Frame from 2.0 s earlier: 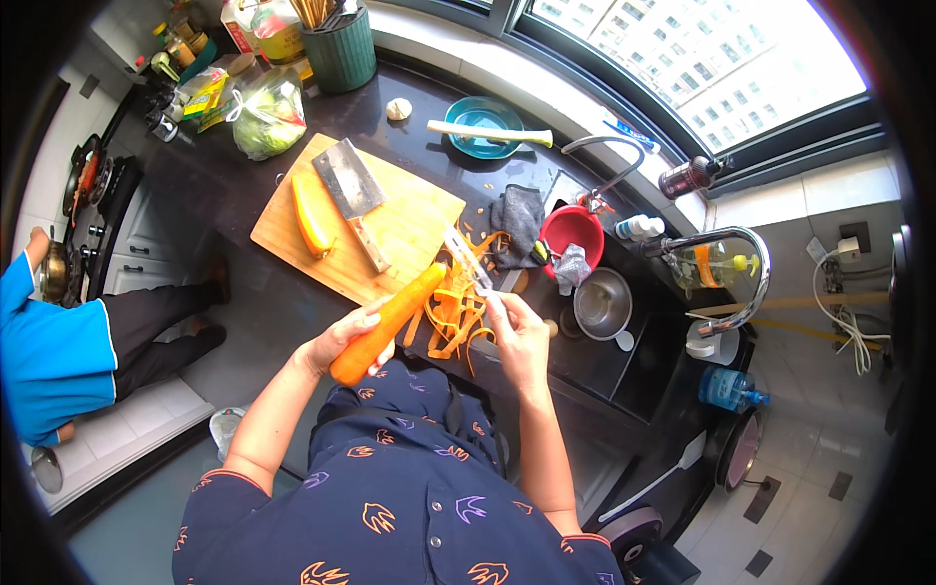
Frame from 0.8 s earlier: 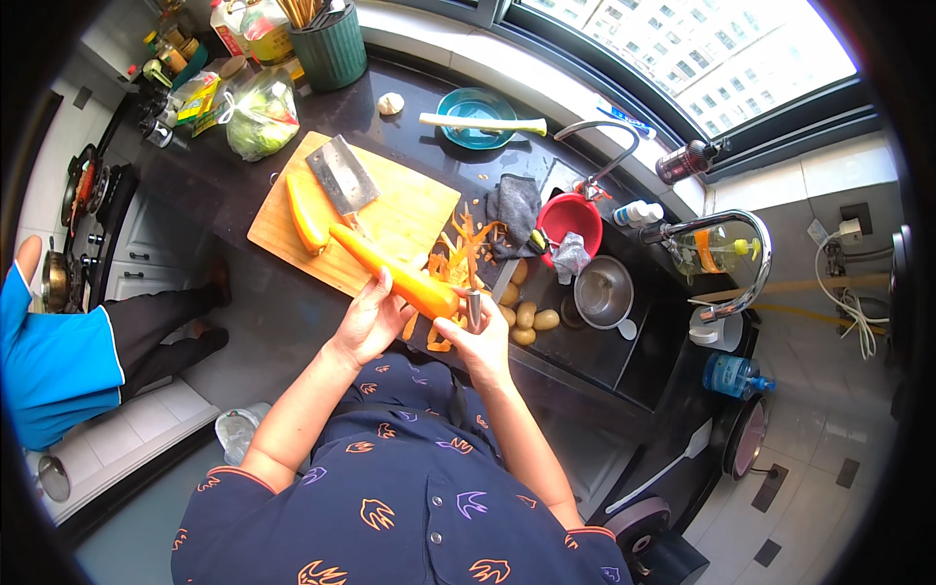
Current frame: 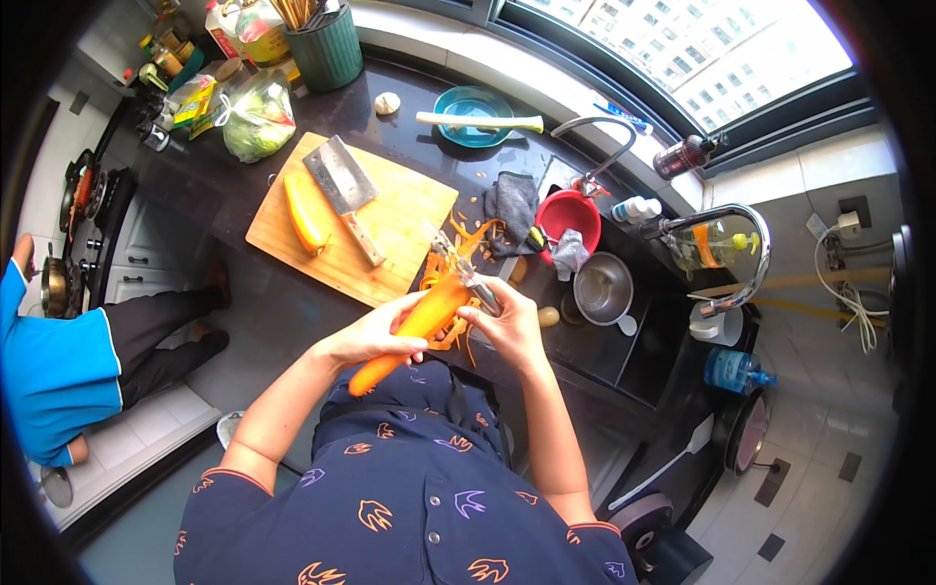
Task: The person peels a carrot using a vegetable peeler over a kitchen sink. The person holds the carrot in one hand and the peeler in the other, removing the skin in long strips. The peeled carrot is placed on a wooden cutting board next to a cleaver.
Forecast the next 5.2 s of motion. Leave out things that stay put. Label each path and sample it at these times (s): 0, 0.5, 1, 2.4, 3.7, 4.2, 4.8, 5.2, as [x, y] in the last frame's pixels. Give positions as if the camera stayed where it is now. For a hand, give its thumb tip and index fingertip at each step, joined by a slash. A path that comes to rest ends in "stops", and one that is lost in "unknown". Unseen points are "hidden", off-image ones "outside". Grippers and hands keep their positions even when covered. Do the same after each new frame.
large orange carrot: [412, 331] [399, 328] [389, 311] [388, 316] [388, 303] [386, 301] [385, 312] [391, 310]
metal vegetable peeler with teal handle: [465, 271] [436, 287] [426, 295] [426, 290] [429, 281] [415, 284] [411, 295] [444, 283]
left hand: [426, 338]/[443, 298] [433, 326]/[432, 296] [411, 324]/[397, 284] [411, 328]/[402, 287] [408, 315]/[397, 274] [405, 312]/[387, 276] [400, 323]/[385, 296] [404, 331]/[394, 294]
right hand: [461, 309]/[471, 280] [465, 315]/[475, 301] [448, 319]/[458, 306] [452, 314]/[458, 300] [448, 309]/[459, 300] [447, 308]/[458, 310] [438, 321]/[460, 326] [461, 305]/[475, 320]

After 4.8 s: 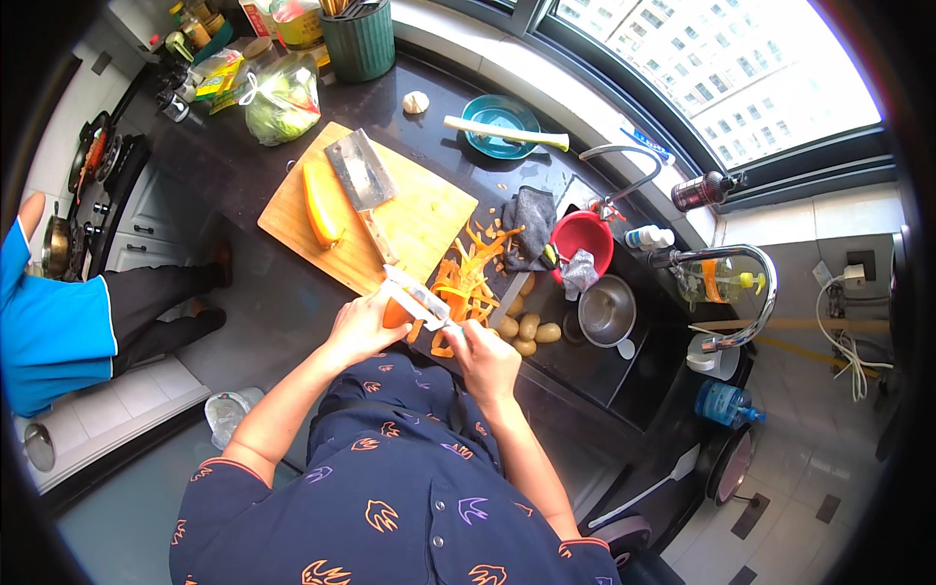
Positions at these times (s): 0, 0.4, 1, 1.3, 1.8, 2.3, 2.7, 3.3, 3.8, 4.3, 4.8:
large orange carrot: [393, 314] [401, 314] [402, 312] [394, 309] [386, 307] [385, 307] [393, 317] [353, 290] [339, 222] [343, 216] [339, 202]
metal vegetable peeler with teal handle: [423, 301] [455, 291] [439, 295] [483, 287] [480, 289] [484, 300] [461, 280] [476, 266] [483, 290] [479, 286] [518, 293]
left hand: [408, 327]/[395, 298] [412, 336]/[405, 298] [419, 328]/[402, 294] [411, 323]/[397, 285] [399, 316]/[396, 282] [407, 321]/[411, 284] [413, 329]/[430, 290] [374, 280]/[364, 261] [346, 205]/[318, 190] [348, 193]/[329, 160] [404, 255]/[404, 229]
right hand: [448, 330]/[468, 337] [469, 315]/[482, 330] [459, 321]/[478, 332] [497, 314]/[504, 331] [495, 314]/[504, 330] [459, 324]/[471, 311] [451, 301]/[458, 302] [475, 305]/[489, 290] [482, 330]/[495, 322] [482, 328]/[494, 316] [512, 333]/[522, 327]

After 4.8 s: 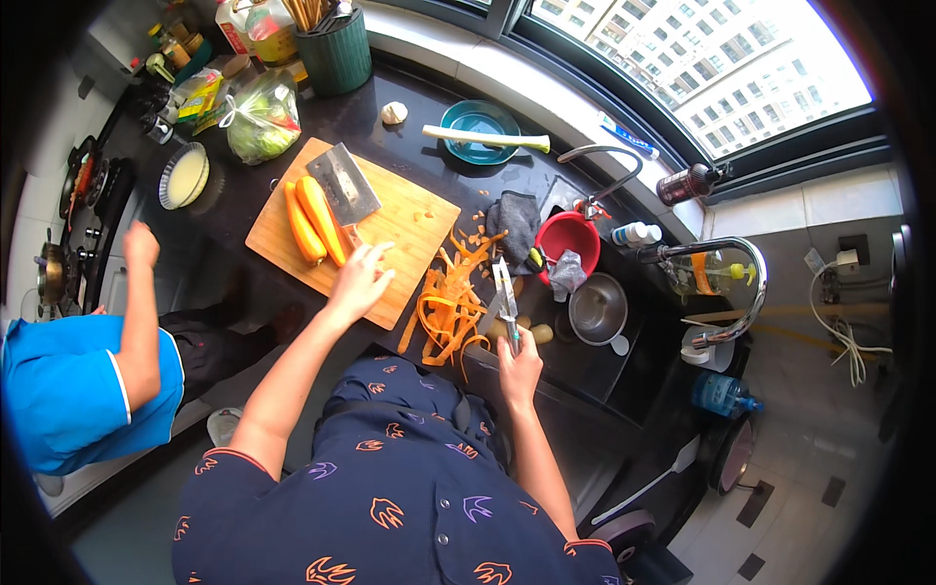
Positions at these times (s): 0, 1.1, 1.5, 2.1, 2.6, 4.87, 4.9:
metal vegetable peeler with teal handle: [506, 298] [499, 306] [472, 304] [474, 322] [478, 317] [494, 324] [497, 321]
left hand: [390, 268]/[389, 241] [435, 251]/[442, 244] [464, 302]/[456, 283] [457, 312]/[469, 298] [453, 311]/[455, 302] [440, 291]/[448, 286] [440, 292]/[449, 287]
right hand: [502, 339]/[512, 332] [495, 347]/[504, 340] [478, 347]/[491, 333] [476, 357]/[488, 343] [482, 356]/[494, 343] [495, 365]/[504, 358] [496, 365]/[505, 357]

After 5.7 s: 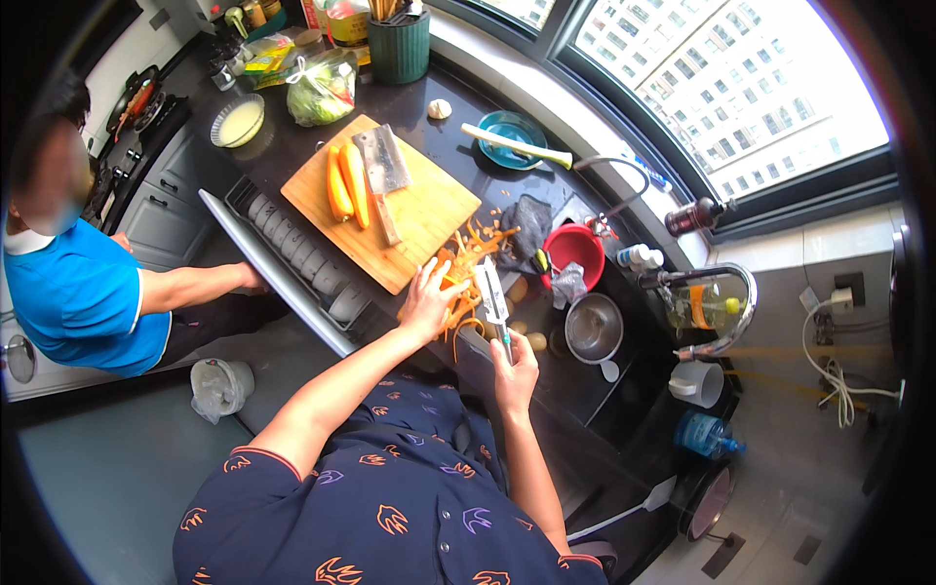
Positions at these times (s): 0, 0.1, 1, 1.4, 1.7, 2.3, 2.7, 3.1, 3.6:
metal vegetable peeler with teal handle: [494, 298] [503, 318] [500, 349] [507, 348] [500, 334] [499, 324] [512, 327] [528, 323] [505, 287]
left hand: [451, 303]/[460, 294] [455, 308]/[461, 300] [487, 322]/[479, 306] [498, 319]/[487, 302] [483, 289]/[477, 278] [478, 282]/[471, 265] [469, 296]/[480, 255] [431, 295]/[426, 253] [392, 337]/[378, 301]
right hand: [495, 343]/[503, 336] [501, 357]/[509, 351] [505, 381]/[516, 368] [512, 383]/[524, 371] [507, 373]/[519, 361] [508, 359]/[518, 347] [516, 361]/[527, 351] [523, 353]/[525, 356] [507, 327]/[516, 313]

